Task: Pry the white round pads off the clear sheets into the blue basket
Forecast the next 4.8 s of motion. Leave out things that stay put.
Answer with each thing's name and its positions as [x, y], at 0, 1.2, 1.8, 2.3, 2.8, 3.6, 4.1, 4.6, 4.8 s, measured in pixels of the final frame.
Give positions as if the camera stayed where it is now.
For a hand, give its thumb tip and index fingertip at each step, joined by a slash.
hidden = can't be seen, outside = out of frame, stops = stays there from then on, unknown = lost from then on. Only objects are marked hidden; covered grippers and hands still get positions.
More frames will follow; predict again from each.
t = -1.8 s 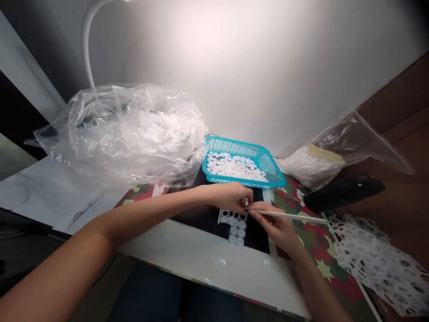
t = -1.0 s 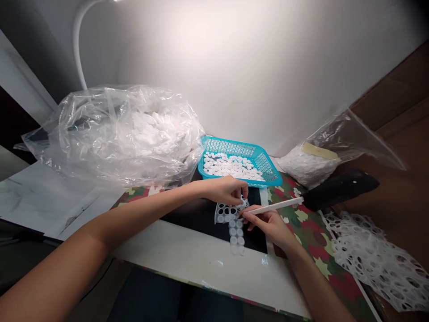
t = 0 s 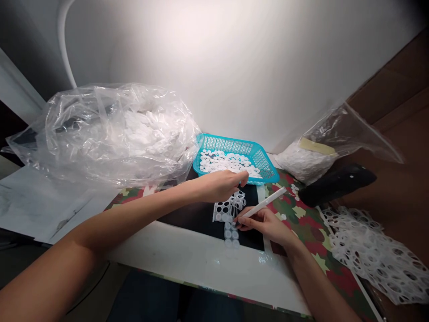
long white pry tool: [263, 205] [262, 205] [276, 202] [271, 211] [271, 211] [279, 219] [280, 219] [278, 215] [278, 215]
clear perforated pad sheet: [229, 213] [228, 212] [230, 203] [229, 208] stops
left hand: [237, 189]/[244, 188] [223, 169]/[223, 174] [224, 237]/[230, 228] [215, 245]/[225, 236] [206, 252]/[227, 232] [220, 245]/[232, 231] [227, 244]/[239, 234] [228, 240]/[241, 232] [228, 240]/[238, 233]
right hand: [240, 219]/[235, 222] [240, 219]/[235, 223] [251, 211]/[246, 216] [245, 223]/[238, 226] [244, 220]/[237, 223] [244, 220]/[237, 220] [247, 210]/[240, 206] [250, 214]/[244, 207] [247, 215]/[243, 211]

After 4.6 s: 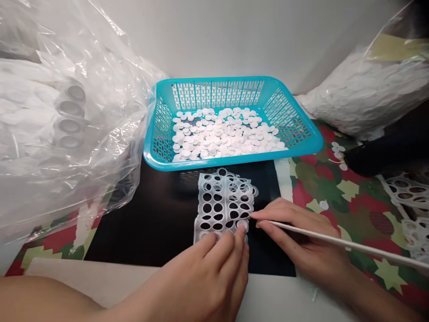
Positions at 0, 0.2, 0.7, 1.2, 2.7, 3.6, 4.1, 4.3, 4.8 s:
long white pry tool: [335, 241] [334, 237] [328, 230] [324, 227] [324, 219] [323, 221] [324, 222] [326, 226] [334, 223]
left hand: [232, 282]/[252, 256] [230, 286]/[247, 259] [223, 294]/[245, 266] [227, 292]/[245, 265] [232, 282]/[243, 258] [233, 283]/[244, 261] [233, 281]/[243, 257] [235, 284]/[243, 260] [232, 289]/[245, 259]
right hand: [267, 227]/[256, 219] [262, 228]/[255, 223] [257, 232]/[255, 234] [256, 231]/[254, 234] [254, 230]/[251, 233] [254, 230]/[248, 236] [256, 231]/[254, 235] stops

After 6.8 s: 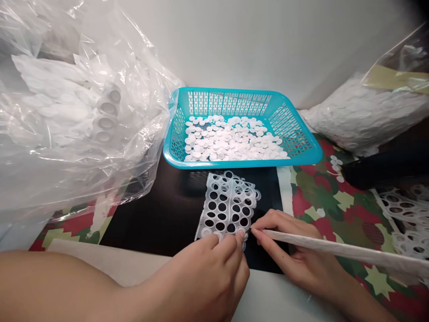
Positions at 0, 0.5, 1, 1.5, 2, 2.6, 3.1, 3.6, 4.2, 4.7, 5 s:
long white pry tool: [339, 249] [341, 255] [332, 271] [317, 268] [358, 285] [301, 266] [279, 286] [276, 288] [276, 295] [292, 306] outside
clear perforated pad sheet: [227, 216] [227, 215] [226, 214] [226, 215] [229, 203] [234, 199] [235, 227] [231, 231] [229, 256] [233, 261] [229, 255]
left hand: [237, 288]/[247, 257] [231, 289]/[247, 259] [230, 289]/[243, 262] [228, 293]/[243, 262] [221, 242]/[234, 246] [237, 238]/[233, 238] [228, 232]/[227, 231] [230, 226]/[220, 220] [248, 241]/[239, 235] [248, 240]/[239, 235] [184, 158]/[185, 155]
right hand: [260, 233]/[254, 239] [259, 232]/[253, 236] [259, 235]/[251, 236] [262, 219]/[252, 217] [274, 217]/[260, 209] [281, 212]/[266, 220] [254, 245]/[263, 258] [253, 248]/[256, 258] [252, 257]/[249, 239] [266, 257]/[253, 246] [282, 252]/[254, 229]

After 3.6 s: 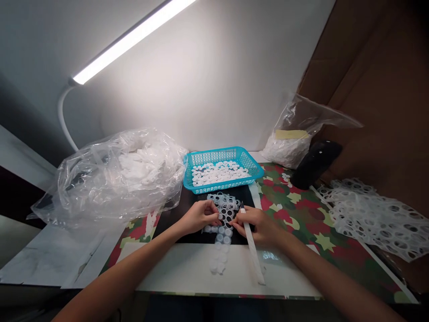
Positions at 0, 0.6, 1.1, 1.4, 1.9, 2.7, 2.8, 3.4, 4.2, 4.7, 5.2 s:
long white pry tool: [252, 245] [246, 239] [252, 239] [265, 240] [253, 225] [248, 215] [254, 216] [243, 215] [246, 216] [245, 222] [241, 236]
clear perforated pad sheet: [223, 219] [222, 226] [223, 226] [221, 223] [216, 224] [215, 220] [215, 219] [214, 216] [216, 217] [216, 214] [217, 210]
left hand: [222, 216]/[217, 216] [227, 213]/[226, 217] [226, 211]/[225, 215] [195, 182]/[195, 181] [233, 288]/[231, 248] [248, 283]/[234, 235] [249, 280]/[233, 233] [249, 285]/[226, 235] [252, 276]/[227, 232] [250, 275]/[227, 234] [247, 277]/[227, 236]
right hand: [235, 225]/[239, 232] [233, 225]/[228, 213] [237, 219]/[231, 217] [241, 213]/[231, 210] [221, 214]/[218, 213] [217, 214]/[218, 214] [222, 216]/[223, 216] [219, 230]/[217, 229] [225, 226]/[224, 226] [225, 228]/[220, 228] [221, 230]/[214, 232]

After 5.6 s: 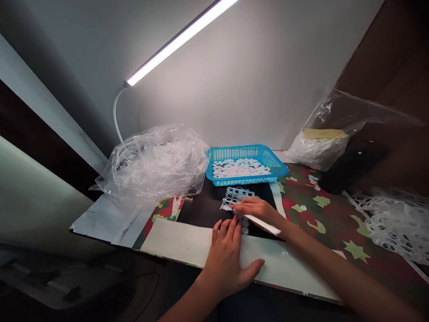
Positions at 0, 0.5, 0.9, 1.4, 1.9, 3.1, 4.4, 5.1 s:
long white pry tool: [259, 223] [263, 204] [281, 197] [253, 210] [253, 212] [254, 224] [255, 212] [255, 217]
clear perforated pad sheet: [236, 201] [241, 210] [242, 207] [239, 201] [238, 200] [236, 199] stops
right hand: [239, 215]/[231, 212] [246, 200]/[236, 200] [256, 188]/[247, 186] [237, 209]/[228, 209] [236, 214]/[227, 214] [235, 219]/[226, 219] [235, 213]/[226, 213] [236, 215]/[225, 214]

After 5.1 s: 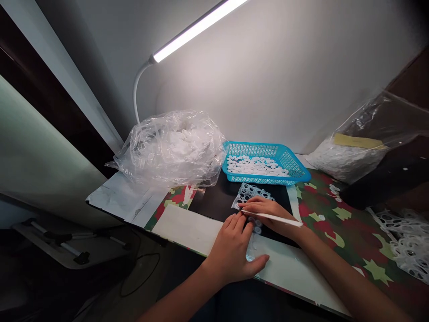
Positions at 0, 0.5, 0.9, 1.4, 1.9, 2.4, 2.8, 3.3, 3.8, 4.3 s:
long white pry tool: [271, 217] [267, 231] [263, 213] [273, 212] [270, 222] [281, 210] [295, 210] [297, 171] [285, 215] [279, 211]
clear perforated pad sheet: [250, 197] [251, 195] [253, 211] [251, 215] [252, 199] [248, 214] [249, 210] [251, 206] [243, 197] [239, 198]
left hand: [270, 260]/[258, 225] [268, 258]/[257, 231] [269, 257]/[257, 225] [245, 218]/[243, 214] [236, 209]/[237, 211] [235, 210]/[235, 215] [234, 210]/[235, 216] [238, 199]/[237, 204] [244, 186]/[234, 185] [247, 196]/[248, 188]
right hand: [251, 213]/[239, 209] [246, 215]/[235, 211] [248, 206]/[237, 200] [251, 206]/[238, 202] [246, 213]/[234, 207] [253, 202]/[244, 198] [264, 195]/[255, 190] [274, 163]/[266, 159] [258, 202]/[249, 197] [255, 201]/[246, 196]

